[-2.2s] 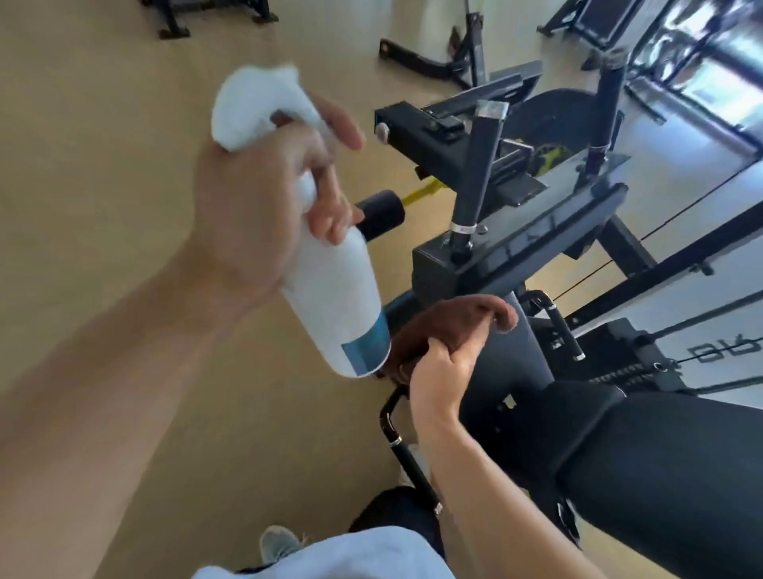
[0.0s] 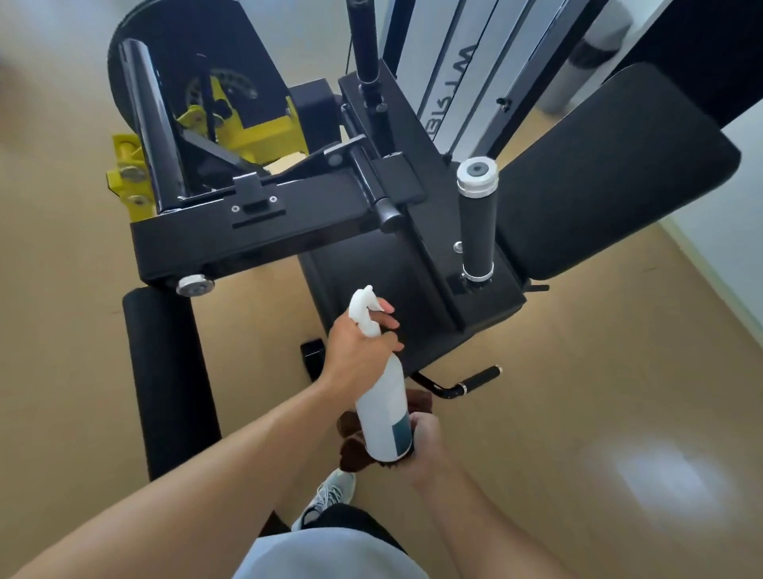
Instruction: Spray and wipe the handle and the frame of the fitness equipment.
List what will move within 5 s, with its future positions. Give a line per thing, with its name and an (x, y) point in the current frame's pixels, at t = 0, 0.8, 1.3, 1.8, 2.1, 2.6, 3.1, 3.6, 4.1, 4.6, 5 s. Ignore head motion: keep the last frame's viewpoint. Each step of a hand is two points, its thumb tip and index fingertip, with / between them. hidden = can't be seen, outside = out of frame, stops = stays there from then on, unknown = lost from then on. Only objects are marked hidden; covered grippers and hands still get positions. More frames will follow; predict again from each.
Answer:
white spray bottle: (380, 388) (348, 402) (299, 391) (282, 367) (292, 380) (305, 385) (327, 139) (249, 93) (285, 174) (293, 189) (292, 192)
brown cleaning cloth: (364, 439) (419, 430) (404, 298) (384, 288) (439, 350) (428, 344) (555, 313) (417, 75) (355, 44) (361, 51) (362, 49)
left hand: (387, 339)/(390, 318) (399, 370)/(402, 366) (342, 350)/(359, 337) (312, 314)/(330, 292) (321, 325)/(335, 300) (340, 339)/(359, 304) (394, 62)/outside (299, 64)/(318, 33) (312, 162)/(320, 148) (317, 180)/(326, 169) (320, 185)/(324, 176)
right hand: (399, 419)/(376, 413) (427, 449)/(424, 425) (398, 330)/(389, 286) (392, 281)/(400, 251) (456, 352)/(447, 319) (420, 352)/(439, 322) (556, 284)/(542, 296) (430, 50)/(424, 60) (354, 33)/(351, 30) (351, 33)/(364, 34) (350, 32)/(369, 36)

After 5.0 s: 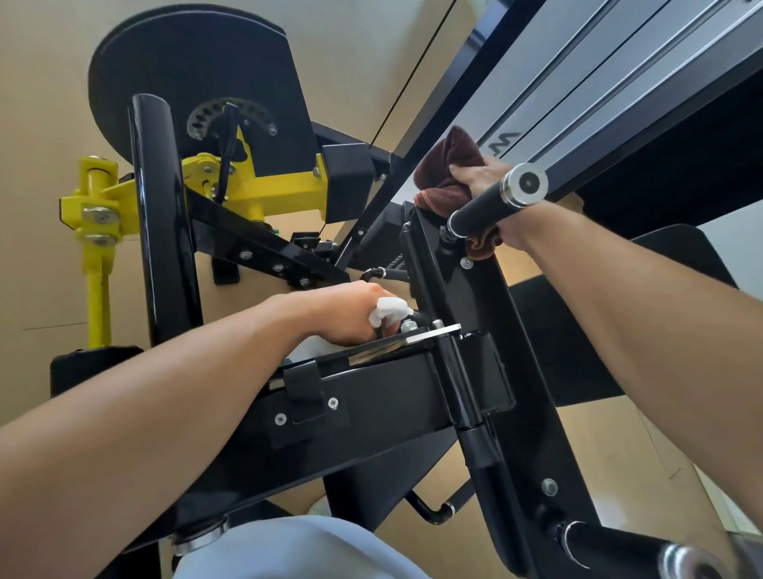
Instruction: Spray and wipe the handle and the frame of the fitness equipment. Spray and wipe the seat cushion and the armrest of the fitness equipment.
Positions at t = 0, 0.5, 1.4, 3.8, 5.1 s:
white spray bottle: (334, 338) (322, 326) (320, 234) outside (597, 446)
brown cleaning cloth: (451, 179) (445, 186) (379, 280) outside (606, 423)
left hand: (368, 328)/(381, 331) (368, 307)/(379, 303) (314, 251)/(317, 238) outside (605, 408)/(598, 387)
right hand: (447, 163)/(459, 162) (460, 194)/(433, 181) (382, 276)/(390, 272) outside (605, 406)/(575, 399)

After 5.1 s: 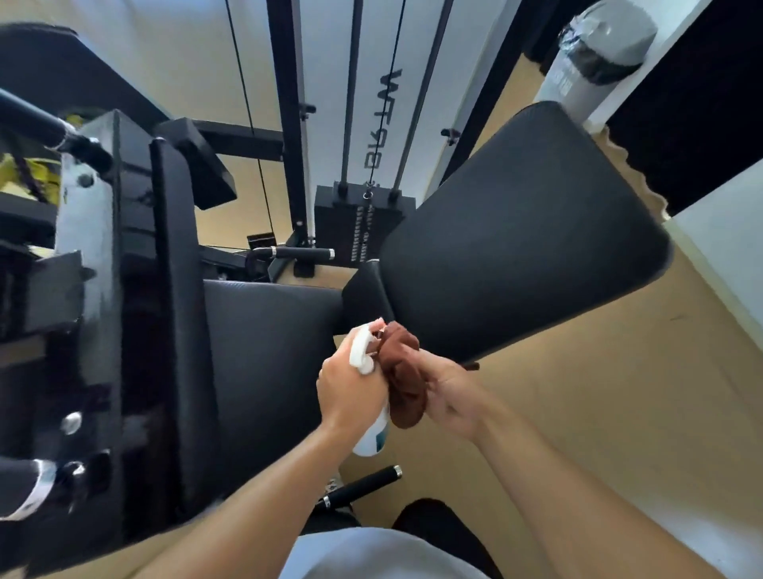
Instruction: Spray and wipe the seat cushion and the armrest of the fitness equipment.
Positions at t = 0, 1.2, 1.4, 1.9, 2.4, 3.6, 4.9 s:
white spray bottle: (371, 400) (368, 401) (361, 408) (349, 395) (337, 415) (337, 420) (340, 484)
brown cleaning cloth: (402, 372) (362, 342) (350, 348) (343, 331) (389, 361) (388, 302) (370, 342)
left hand: (385, 350)/(385, 325) (342, 360)/(335, 337) (337, 372)/(329, 342) (359, 381)/(349, 346) (286, 398)/(266, 394) (326, 381)/(312, 376) (307, 460)/(283, 469)
right hand: (395, 349)/(382, 348) (362, 349)/(350, 328) (354, 369)/(363, 376) (350, 299)/(312, 322) (386, 344)/(373, 361) (390, 285)/(384, 287) (365, 317)/(361, 318)

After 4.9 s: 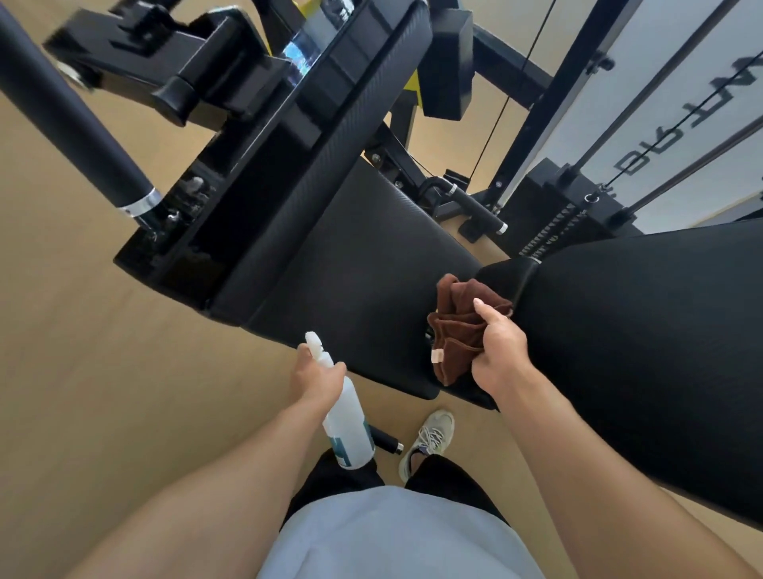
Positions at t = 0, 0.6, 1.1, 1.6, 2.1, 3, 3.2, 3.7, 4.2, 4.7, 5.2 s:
white spray bottle: (342, 408) (387, 444) (411, 456) (403, 356) (431, 299) (439, 247) (438, 243) (440, 247) (414, 262) (379, 292) (366, 312)
brown cleaning cloth: (460, 326) (470, 328) (491, 324) (515, 283) (524, 198) (436, 183) (456, 201) (437, 187) (490, 216) (410, 269) (395, 258)
left hand: (335, 367)/(316, 357) (404, 412)/(392, 395) (433, 440)/(429, 428) (433, 323)/(433, 313) (449, 273)/(455, 265) (456, 222)/(447, 209) (452, 219)/(444, 208) (456, 224)/(450, 209) (420, 239)/(419, 217) (386, 270)/(378, 253) (370, 281)/(357, 263)
right hand: (474, 300)/(471, 299) (480, 306)/(480, 303) (506, 305)/(506, 303) (530, 267)/(527, 264) (538, 190)/(533, 188) (434, 190)/(433, 180) (456, 210)/(457, 198) (434, 192)/(435, 183) (488, 217)/(493, 216) (388, 300)/(388, 272) (376, 279)/(376, 253)

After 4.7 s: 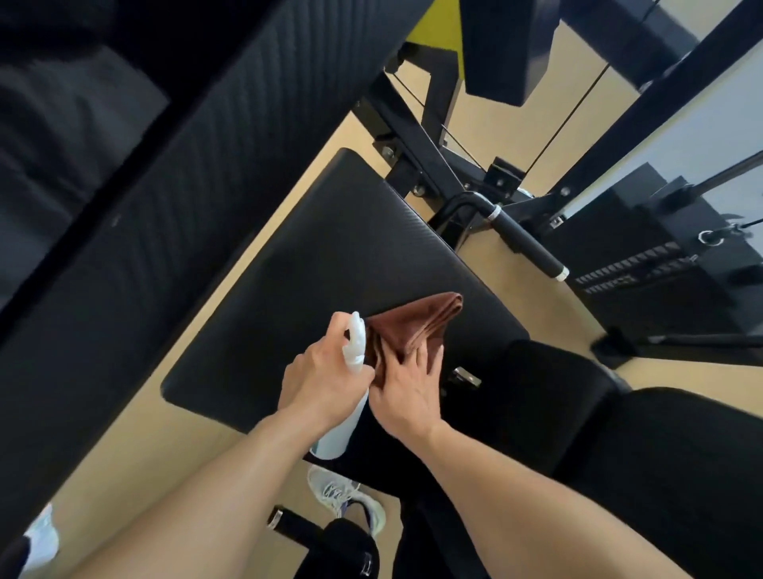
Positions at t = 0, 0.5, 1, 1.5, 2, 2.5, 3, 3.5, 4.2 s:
white spray bottle: (343, 400) (324, 421) (328, 425) (304, 474) (255, 541) (249, 482) (222, 489) (232, 479) (327, 406)
brown cleaning cloth: (411, 332) (391, 316) (404, 292) (378, 369) (343, 411) (282, 366) (310, 278) (316, 277) (463, 326)
left hand: (361, 363)/(353, 331) (338, 369)/(323, 336) (344, 375)/(330, 341) (324, 419)/(312, 401) (272, 482)/(266, 436) (269, 425)/(259, 409) (244, 432)/(240, 408) (267, 423)/(265, 395) (362, 357)/(367, 330)
right hand: (372, 378)/(379, 332) (358, 345)/(365, 303) (374, 292)/(387, 253) (350, 413)/(351, 360) (324, 451)/(318, 411) (272, 411)/(254, 377) (279, 271)/(283, 238) (306, 291)/(301, 258) (474, 302)/(497, 292)

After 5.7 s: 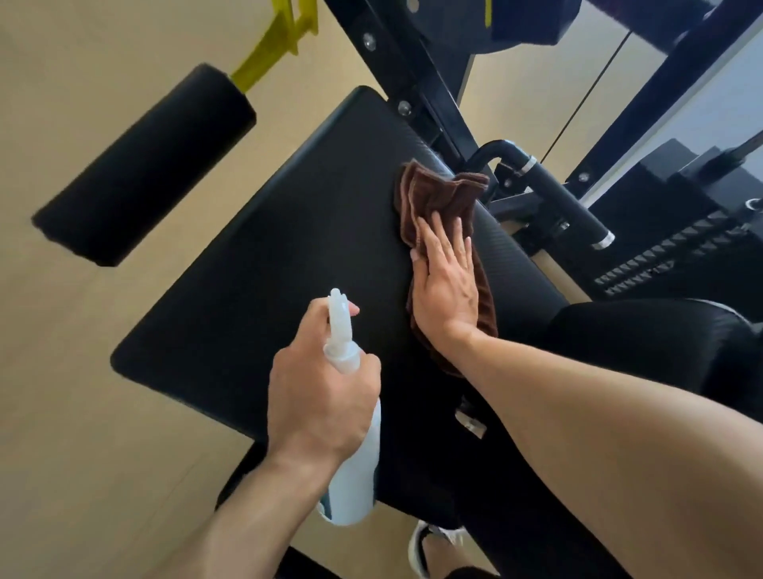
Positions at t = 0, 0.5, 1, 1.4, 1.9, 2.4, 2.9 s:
white spray bottle: (351, 430) outside outside outside outside outside outside
brown cleaning cloth: (444, 248) (316, 415) (169, 378) (393, 455) (391, 479) (393, 500) outside
left hand: (362, 355)/(362, 318) outside/(146, 560) outside outside outside outside outside
right hand: (420, 250)/(424, 218) (297, 450)/(289, 406) (152, 409)/(117, 372) (381, 498)/(384, 450) (403, 522)/(381, 484) (400, 533)/(378, 498) outside

